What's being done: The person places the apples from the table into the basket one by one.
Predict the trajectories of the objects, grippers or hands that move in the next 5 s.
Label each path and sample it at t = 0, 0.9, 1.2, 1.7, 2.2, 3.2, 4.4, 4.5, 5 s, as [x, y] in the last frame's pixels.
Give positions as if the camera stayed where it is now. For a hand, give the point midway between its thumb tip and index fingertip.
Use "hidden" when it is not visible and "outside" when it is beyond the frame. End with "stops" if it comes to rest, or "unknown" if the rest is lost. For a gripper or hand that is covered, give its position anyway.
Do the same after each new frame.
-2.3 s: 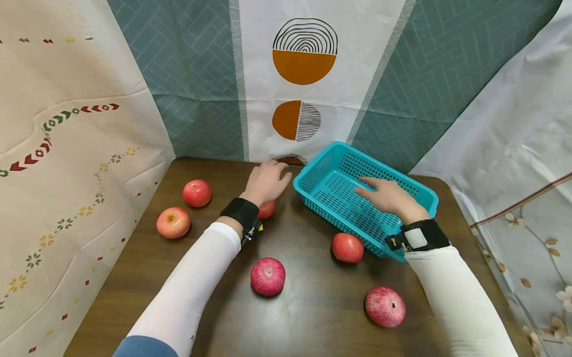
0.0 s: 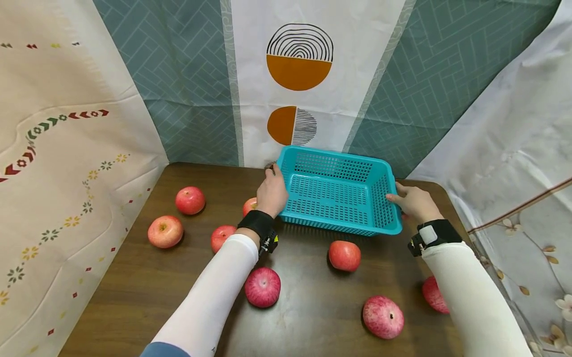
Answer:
mottled crimson apple: [441, 295] [441, 295] [441, 295] [441, 295] [441, 295] [435, 292] [427, 222] [423, 208] [384, 184]
right hand: [390, 189] [388, 186] [388, 186] [400, 195] [429, 268] [424, 291] [417, 220] [412, 206] [374, 186]

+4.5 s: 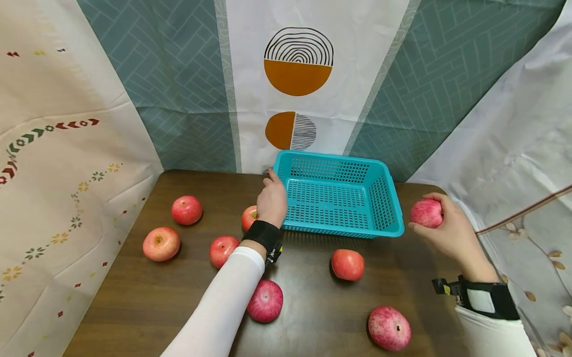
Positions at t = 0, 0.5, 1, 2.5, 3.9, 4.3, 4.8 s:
mottled crimson apple: [427, 215] [387, 191] [367, 179] [357, 189] stops
right hand: [416, 213] [376, 192] [358, 183] [349, 192] stops

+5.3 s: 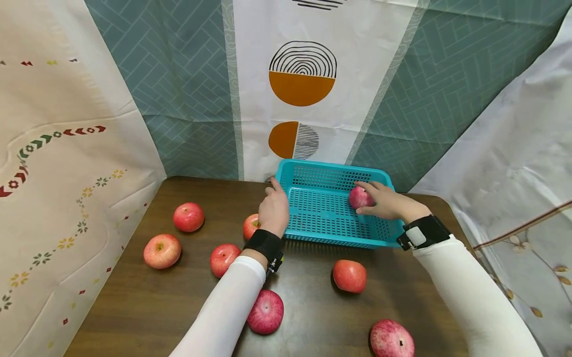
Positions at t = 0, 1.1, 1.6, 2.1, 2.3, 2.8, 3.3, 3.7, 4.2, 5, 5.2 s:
right hand: [355, 198] [380, 223] [390, 236] [396, 257] [394, 269] [386, 300] [381, 327] [378, 337] [375, 340] stops

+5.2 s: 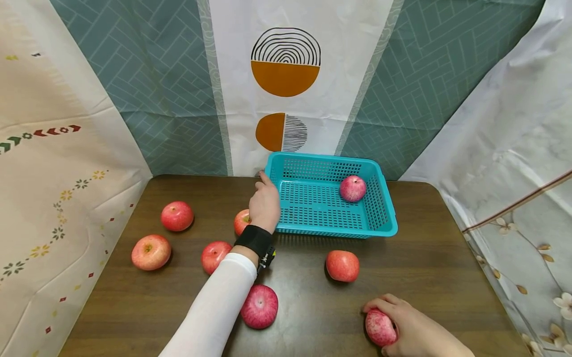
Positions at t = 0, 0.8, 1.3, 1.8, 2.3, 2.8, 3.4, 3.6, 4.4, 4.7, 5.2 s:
mottled crimson apple: [383, 326] [381, 324] [381, 324] [388, 309] [391, 269] [376, 220] [363, 213] [357, 215] [354, 219] stops
right hand: [369, 333] [368, 332] [368, 331] [374, 313] [375, 271] [363, 220] [351, 214] [346, 216] stops

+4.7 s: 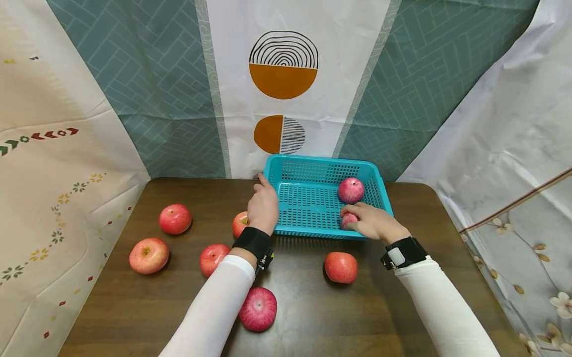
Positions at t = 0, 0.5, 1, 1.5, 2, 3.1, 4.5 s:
orange-red apple: [341, 267] [341, 267] [341, 267] [341, 267] [341, 267] [341, 267] [335, 277]
right hand: [341, 219] [342, 220] [342, 219] [343, 217] [344, 213] [343, 238] [322, 278]

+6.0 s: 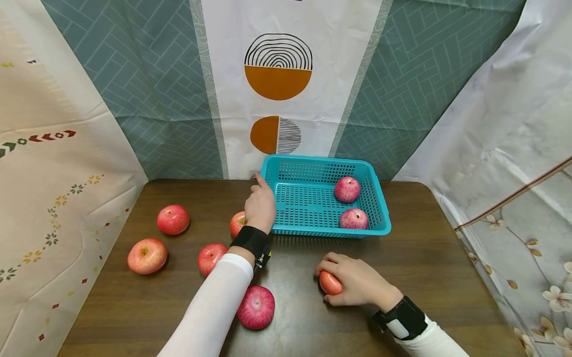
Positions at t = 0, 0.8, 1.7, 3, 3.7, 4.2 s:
orange-red apple: [333, 281] [334, 273] [337, 239] [333, 200] [332, 201] [329, 203]
right hand: [318, 288] [319, 279] [321, 244] [321, 203] [320, 204] [317, 205]

